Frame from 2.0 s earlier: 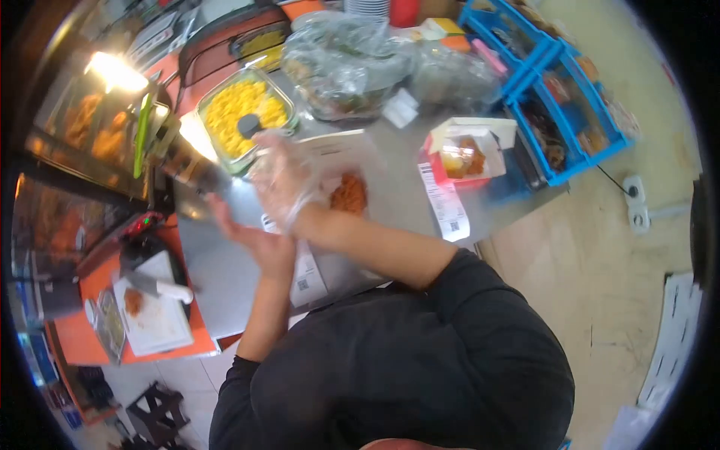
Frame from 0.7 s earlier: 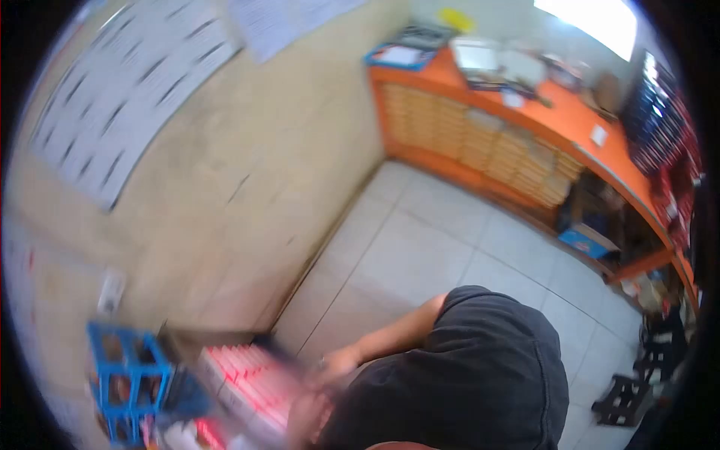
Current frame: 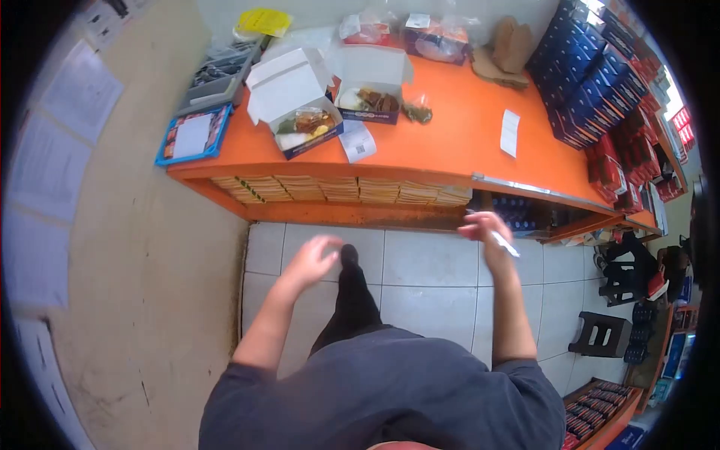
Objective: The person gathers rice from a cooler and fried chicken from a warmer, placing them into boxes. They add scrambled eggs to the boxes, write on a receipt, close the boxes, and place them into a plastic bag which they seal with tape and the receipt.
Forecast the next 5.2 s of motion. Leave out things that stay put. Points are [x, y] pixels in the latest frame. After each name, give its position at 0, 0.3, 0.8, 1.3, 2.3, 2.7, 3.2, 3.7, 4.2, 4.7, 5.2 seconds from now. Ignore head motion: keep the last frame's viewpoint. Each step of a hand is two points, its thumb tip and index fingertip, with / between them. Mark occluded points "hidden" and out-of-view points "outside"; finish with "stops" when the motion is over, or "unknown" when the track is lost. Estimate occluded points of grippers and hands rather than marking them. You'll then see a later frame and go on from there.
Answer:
pen: [496, 236] [366, 154] [380, 141] [371, 152] [388, 144] [381, 150] [386, 151] [434, 136] [450, 135] [391, 156] [388, 159]
small packet of green vegetables: [417, 110] [417, 110] [417, 110] [417, 110] [417, 110] [417, 110] [417, 110] [417, 110] [447, 114] stops
left hand: [335, 254]/[339, 242] [344, 147]/[344, 136] [351, 154]/[343, 134] stops
right hand: [478, 218]/[470, 216] [363, 148]/[360, 140] [363, 134]/[363, 128] [353, 140]/[360, 140] [360, 135]/[365, 134] [356, 143]/[364, 146] [362, 144]/[368, 147] [407, 119]/[408, 122] [443, 118]/[445, 113] [369, 146]/[372, 146] [362, 153]/[368, 154]

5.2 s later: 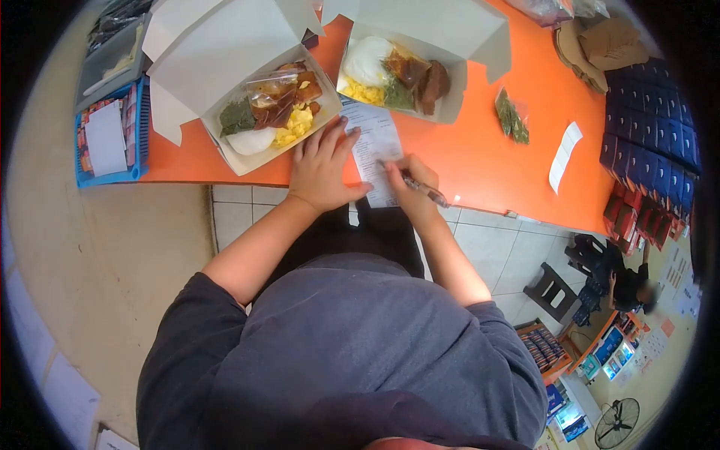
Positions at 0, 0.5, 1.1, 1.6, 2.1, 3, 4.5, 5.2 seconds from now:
pen: [419, 186] [416, 189] [420, 190] [477, 213] [491, 185] [514, 130] stops
printed order receipt: [375, 151] [375, 150] [377, 151] [460, 153] [531, 102] [526, 117] stops
orange Mang Katsu meal box: [403, 72] [403, 72] [403, 72] [403, 72] [428, 112] [472, 158] [520, 76] [520, 76]
orange Mang Katsu meal box: [270, 108] [270, 108] [270, 108] [270, 108] [270, 108] [270, 108] [380, 141] [386, 142]
left hand: [365, 186]/[356, 133] [364, 190]/[358, 132] [364, 190]/[356, 134] [363, 138]/[335, 108] [374, 131]/[343, 112] [395, 159]/[371, 121] [282, 139]/[273, 117] [348, 175]/[368, 135]
right hand: [380, 170]/[390, 173] [382, 176]/[394, 177] [387, 176]/[396, 177] [473, 199]/[465, 189] [507, 132]/[514, 102] [496, 154]/[496, 133] [459, 110]/[452, 94] [421, 180]/[415, 135]

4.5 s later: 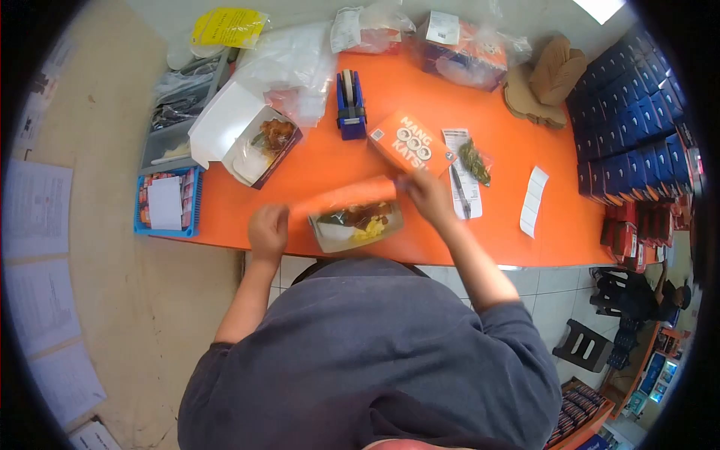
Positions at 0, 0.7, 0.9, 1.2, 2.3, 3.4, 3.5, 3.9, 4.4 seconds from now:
orange Mang Katsu meal box: [352, 217] [355, 218] [354, 211] [347, 208] [416, 139] stops
orange Mang Katsu meal box: [260, 145] [260, 145] [260, 145] [260, 145] [345, 213] [351, 220] [349, 220] [346, 220] [345, 210]
left hand: [291, 218]/[286, 204] [334, 242]/[342, 213] [340, 237]/[352, 219] [307, 210]/[299, 189] [282, 207]/[267, 185] [309, 226]/[299, 205] [305, 222]/[297, 208] [313, 226]/[306, 204] [322, 232]/[339, 219]
right hand: [406, 187]/[400, 177] [384, 242]/[374, 210] [380, 240]/[361, 214] [357, 238]/[332, 196] [406, 183]/[416, 152] [392, 218]/[393, 213] [394, 213]/[395, 211] [389, 222]/[398, 206] [370, 236]/[353, 216]

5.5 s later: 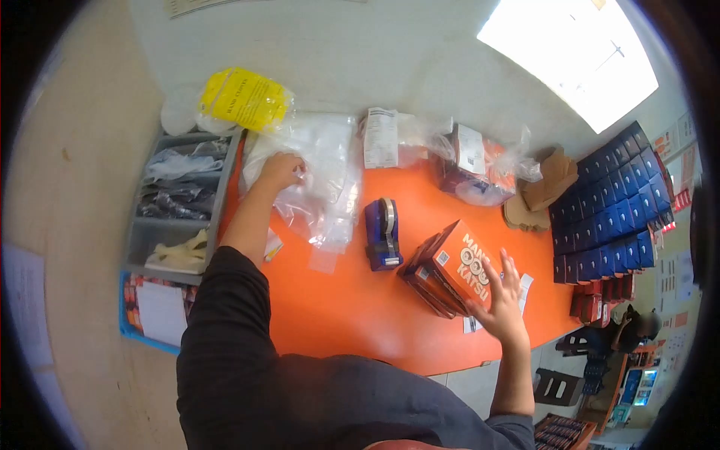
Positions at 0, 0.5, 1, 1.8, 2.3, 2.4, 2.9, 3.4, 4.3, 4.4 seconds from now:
clear plastic carrier bag: [309, 191] [312, 219] [438, 379] [446, 408] [437, 416] [443, 411] [482, 415] [415, 420] [294, 427] [309, 449]
left hand: [298, 175]/[301, 169] [270, 191]/[302, 192] [415, 396]/[415, 385] [373, 441]/[365, 438] [439, 412]/[436, 408] [437, 412]/[433, 407] [451, 449]/[450, 440] [322, 425]/[309, 431] outside outside
right hand: [471, 305]/[486, 262] [404, 336]/[395, 302] [501, 350]/[501, 333] [492, 381]/[486, 381] [454, 408]/[445, 407] [456, 413]/[447, 409] [515, 380]/[513, 379] [481, 414]/[481, 408] [410, 433]/[397, 434] [430, 412]/[416, 404]

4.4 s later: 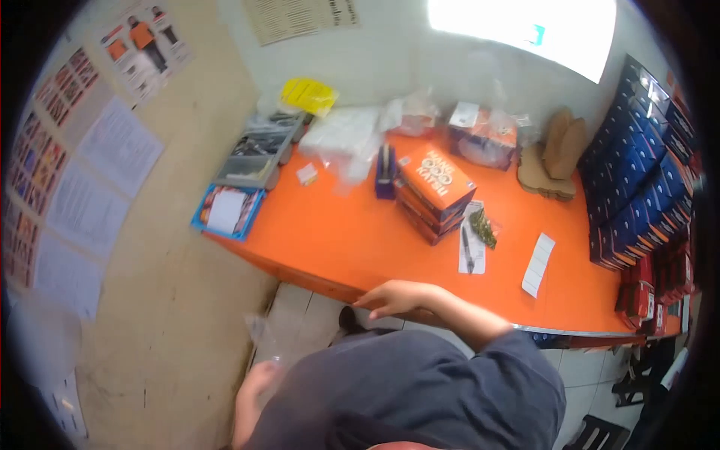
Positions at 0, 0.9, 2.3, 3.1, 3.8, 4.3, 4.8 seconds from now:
orange Mang Katsu meal box: [425, 224] [425, 224] [425, 224] [425, 224] [425, 224] [425, 224] [420, 179]
orange Mang Katsu meal box: [430, 208] [430, 208] [430, 208] [315, 103] [341, 216] [300, 156] [300, 156]
orange Mang Katsu meal box: [436, 180] [430, 183] [316, 187] [286, 158] hidden hidden hidden
clear plastic carrier bag: [276, 343] [351, 164] [336, 202] [316, 177] [317, 191] [323, 166] [318, 177]
left hand: [270, 365]/[270, 365] [356, 169]/[353, 155] [326, 231]/[320, 201] [270, 155]/[277, 126] [299, 201]/[312, 161] [269, 148]/[285, 124] [263, 162]/[275, 141]
right hand: [373, 296]/[364, 284] [456, 207]/[467, 192] [345, 197]/[347, 188] [338, 130]/[300, 81] [340, 232]/[342, 215] [416, 145]/[415, 141] [423, 186]/[419, 154]

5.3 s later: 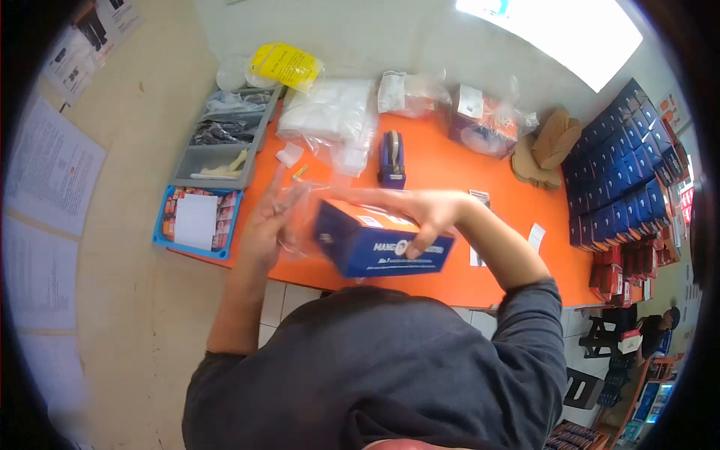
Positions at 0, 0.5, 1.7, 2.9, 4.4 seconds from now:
orange Mang Katsu meal box: [382, 234] [364, 221] [368, 217] stops
clear plastic carrier bag: [313, 219] [373, 233] [405, 212] [351, 221] [270, 179]
left hand: [293, 207]/[288, 169] [317, 217]/[320, 180] [305, 190]/[308, 164] [307, 190]/[307, 137] [262, 157]/[259, 121]
right hand: [414, 259]/[359, 199] [402, 254]/[397, 212] [491, 219]/[491, 217] [432, 224]/[450, 222] [302, 177]/[311, 128]

